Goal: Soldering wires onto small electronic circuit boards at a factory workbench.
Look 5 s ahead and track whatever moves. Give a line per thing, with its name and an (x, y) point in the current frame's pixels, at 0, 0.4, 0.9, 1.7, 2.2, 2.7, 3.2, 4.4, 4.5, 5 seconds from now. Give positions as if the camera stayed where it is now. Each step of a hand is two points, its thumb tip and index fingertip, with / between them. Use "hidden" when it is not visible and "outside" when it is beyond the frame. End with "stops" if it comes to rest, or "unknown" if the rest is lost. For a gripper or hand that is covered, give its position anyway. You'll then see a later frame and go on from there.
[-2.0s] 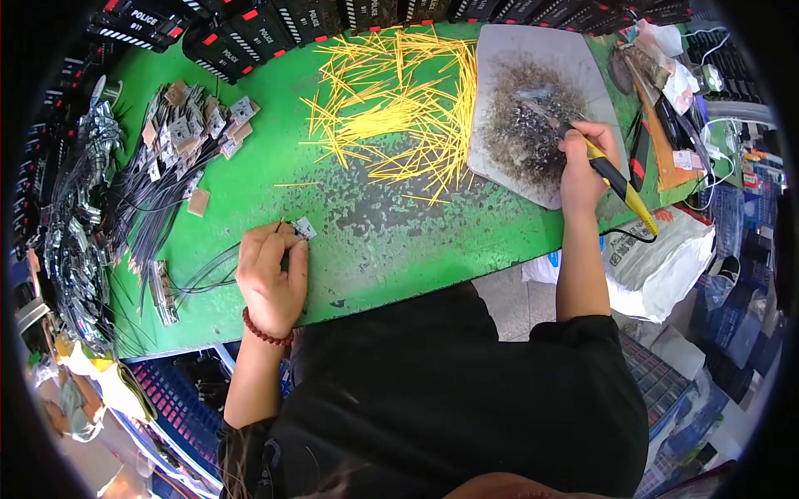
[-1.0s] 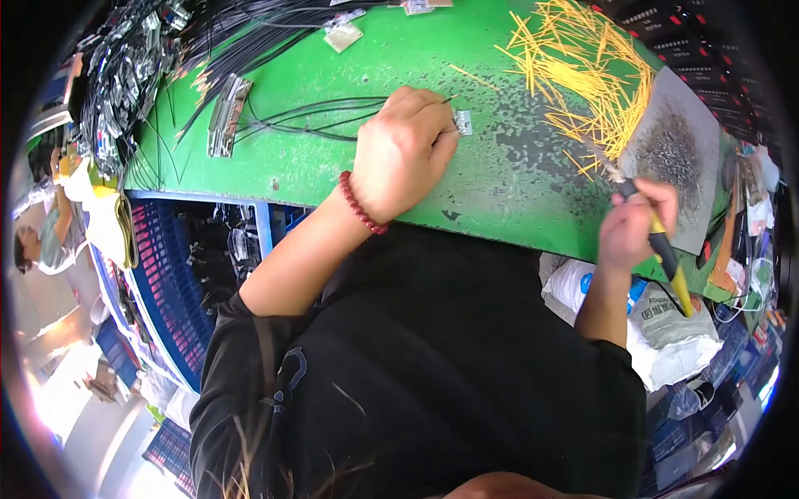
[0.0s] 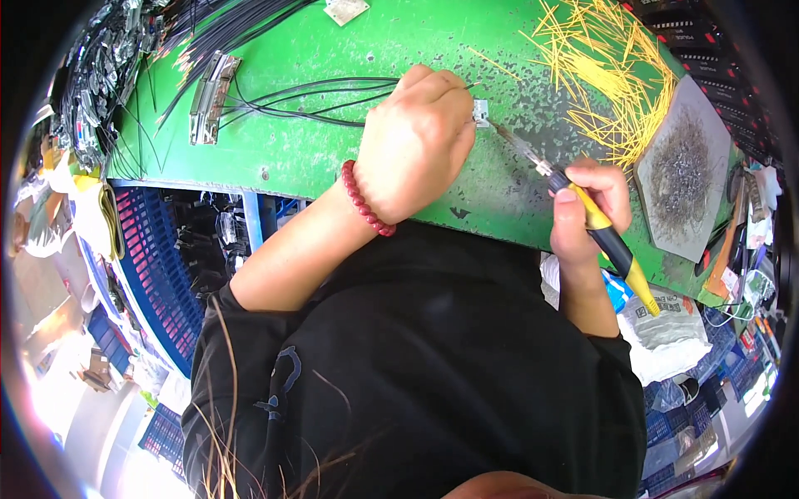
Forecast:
yellow and black soldering iron: (587, 212) (586, 211) (588, 213) (581, 205) (592, 209) (561, 121) (543, 125) (536, 138) (534, 141) (555, 153)
right hand: (555, 187)/(569, 172) (556, 188)/(569, 175) (561, 190)/(575, 179) (549, 186)/(563, 173) (561, 183)/(577, 170) (513, 99)/(520, 66) (509, 103)/(511, 74) (503, 116)/(507, 90) (501, 117)/(506, 93) (517, 117)/(526, 88)

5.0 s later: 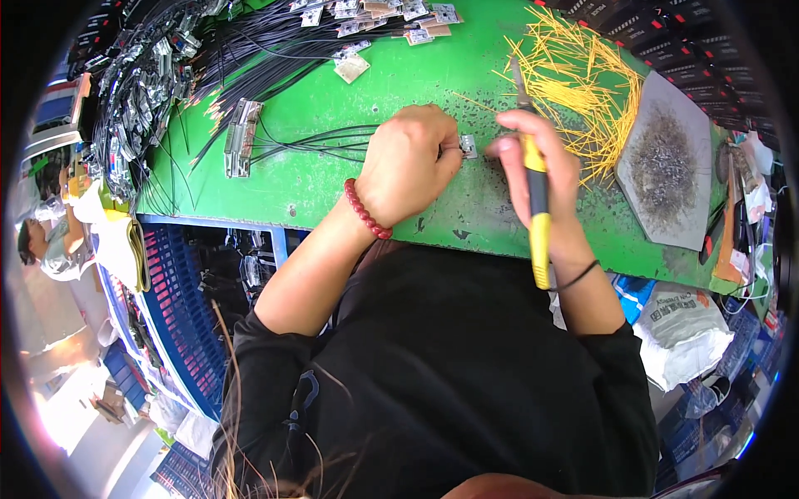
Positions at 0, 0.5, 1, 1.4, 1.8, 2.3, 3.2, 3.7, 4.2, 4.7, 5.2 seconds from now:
yellow and black soldering iron: (534, 168) (582, 202) (568, 208) (560, 209) (573, 208) (573, 210) (567, 196) (566, 198) (569, 201) (579, 187) (597, 198)
black wires with silver light strips: (297, 145) (297, 143) (296, 144) (297, 144) (298, 143) (295, 144) (295, 142) (296, 143) (295, 144) (293, 132) (278, 143)
left hand: (451, 149)/(447, 143) (444, 151)/(442, 147) (447, 150)/(443, 148) (445, 151)/(443, 149) (445, 151)/(444, 147) (445, 151)/(443, 147) (449, 144)/(441, 143) (450, 146)/(440, 144) (450, 143)/(442, 143) (451, 135)/(443, 135) (439, 119)/(435, 101)
right hand: (499, 144)/(501, 118) (561, 186)/(557, 161) (535, 196)/(548, 182) (529, 199)/(542, 185) (546, 196)/(561, 182) (541, 194)/(557, 183) (534, 184)/(545, 172) (538, 187)/(550, 176) (536, 188)/(549, 175) (545, 169)/(560, 152) (568, 171)/(577, 143)

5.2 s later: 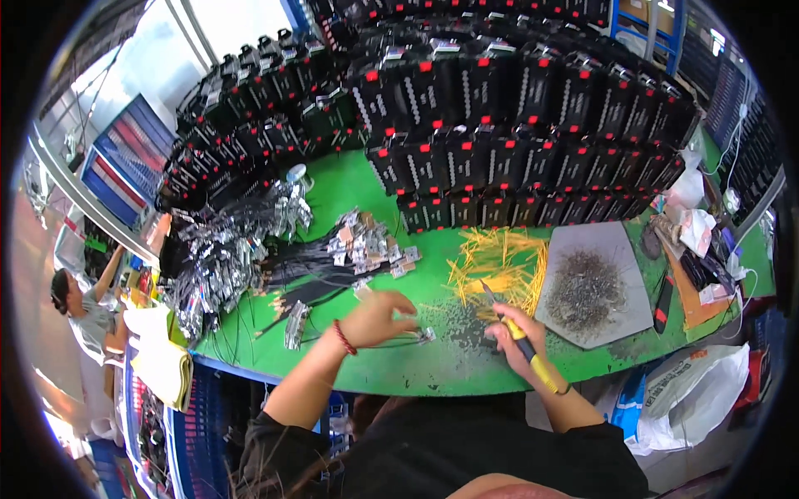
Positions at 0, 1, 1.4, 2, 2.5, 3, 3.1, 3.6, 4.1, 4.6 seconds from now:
yellow and black soldering iron: (519, 337) (539, 283) (436, 265) (463, 294) (442, 248) (470, 269) (493, 301) (464, 331) stops
black plastic toy police car shell: hidden (355, 287) (381, 324) (422, 303) (401, 272) (400, 280) stops
left hand: (410, 316)/(409, 306) (317, 377)/(315, 370) (330, 381)/(335, 377) (399, 310)/(385, 277) (405, 308)/(407, 301) (419, 328)/(419, 324) (422, 328)/(421, 325) (425, 333)/(423, 329) stops
right hand: (494, 328)/(495, 308) (488, 290)/(504, 252) (425, 269)/(409, 253) (458, 286)/(445, 276) (432, 242)/(419, 241) (457, 263)/(444, 257) (467, 293)/(464, 282) (443, 326)/(442, 312) (446, 332)/(445, 317) (447, 324)/(446, 308)

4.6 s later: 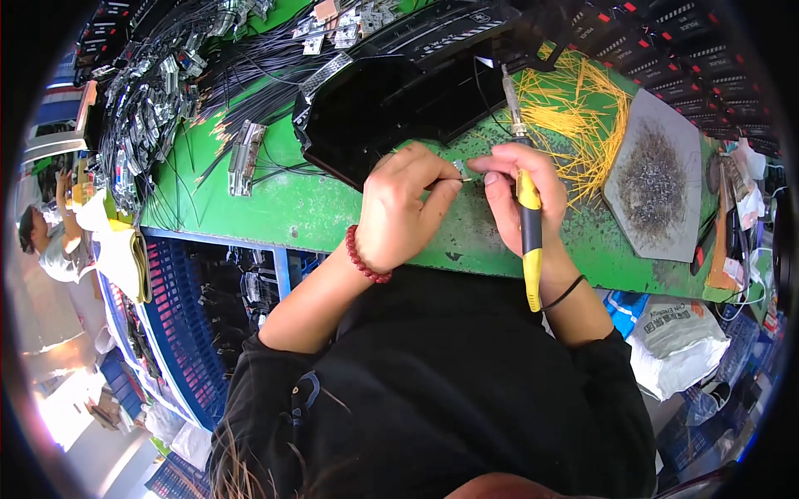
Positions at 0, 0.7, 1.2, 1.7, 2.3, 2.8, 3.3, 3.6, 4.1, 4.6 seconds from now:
yellow and black soldering iron: (527, 190) (522, 200) (518, 203) (523, 203) (527, 195) (519, 197) (521, 193) (515, 194) (499, 199) (486, 183)
right hand: (488, 171)/(496, 147) (484, 184)/(492, 162) (484, 188)/(486, 174) (488, 187)/(493, 165) (486, 177)/(496, 157) (471, 178)/(482, 152) (470, 181)/(490, 146) (468, 182)/(483, 152) (470, 188)/(464, 170) (469, 180)/(460, 158)

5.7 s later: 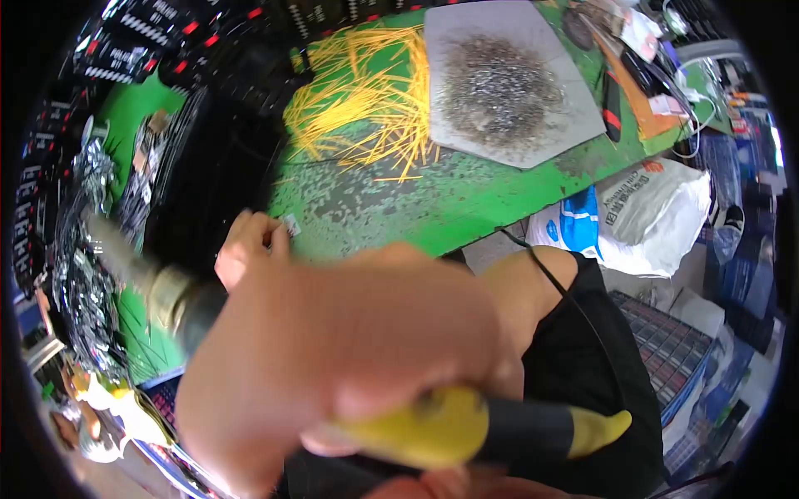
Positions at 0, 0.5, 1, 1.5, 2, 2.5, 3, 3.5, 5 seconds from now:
yellow and black soldering iron: (387, 405) (530, 197) (572, 135) (569, 131) (470, 187) (395, 214) (387, 219) (393, 216) (397, 207)
right hand: outside/(286, 445) (500, 204)/(488, 126) (549, 114)/(550, 104) (541, 110)/(541, 100) (438, 183)/(437, 158) (360, 221)/(365, 201) (355, 226)/(361, 205) (358, 223)/(365, 201) (364, 213)/(362, 200)

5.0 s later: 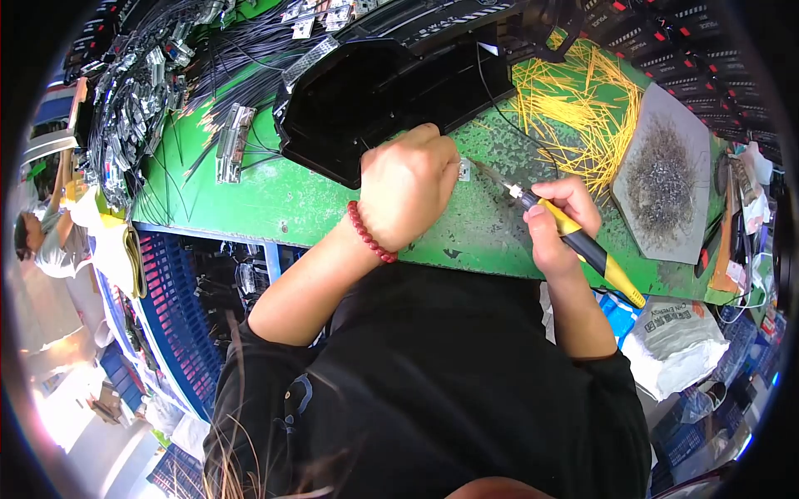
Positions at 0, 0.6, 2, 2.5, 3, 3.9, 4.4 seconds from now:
yellow and black soldering iron: (562, 222) (563, 223) (569, 229) (564, 228) (513, 210) (583, 222) (536, 227)
small square circuit board: (464, 170) (464, 170) (464, 170) (464, 170) (467, 177) (462, 171) (495, 202)
black wires with silver light strips: (261, 153) (261, 153) (261, 153) (261, 153) (266, 160) (297, 189) (291, 214)
left hand: (449, 164)/(447, 164) (448, 162)/(444, 164) (449, 160)/(445, 164) (447, 160)/(443, 161) (450, 174)/(446, 170) (450, 178)/(447, 178) (473, 205)/(488, 195)
right hand: (529, 206)/(533, 193) (532, 208)/(538, 192) (536, 213)/(543, 200) (527, 211)/(540, 189) (473, 185)/(484, 165) (548, 199)/(567, 176) (492, 211)/(513, 182)

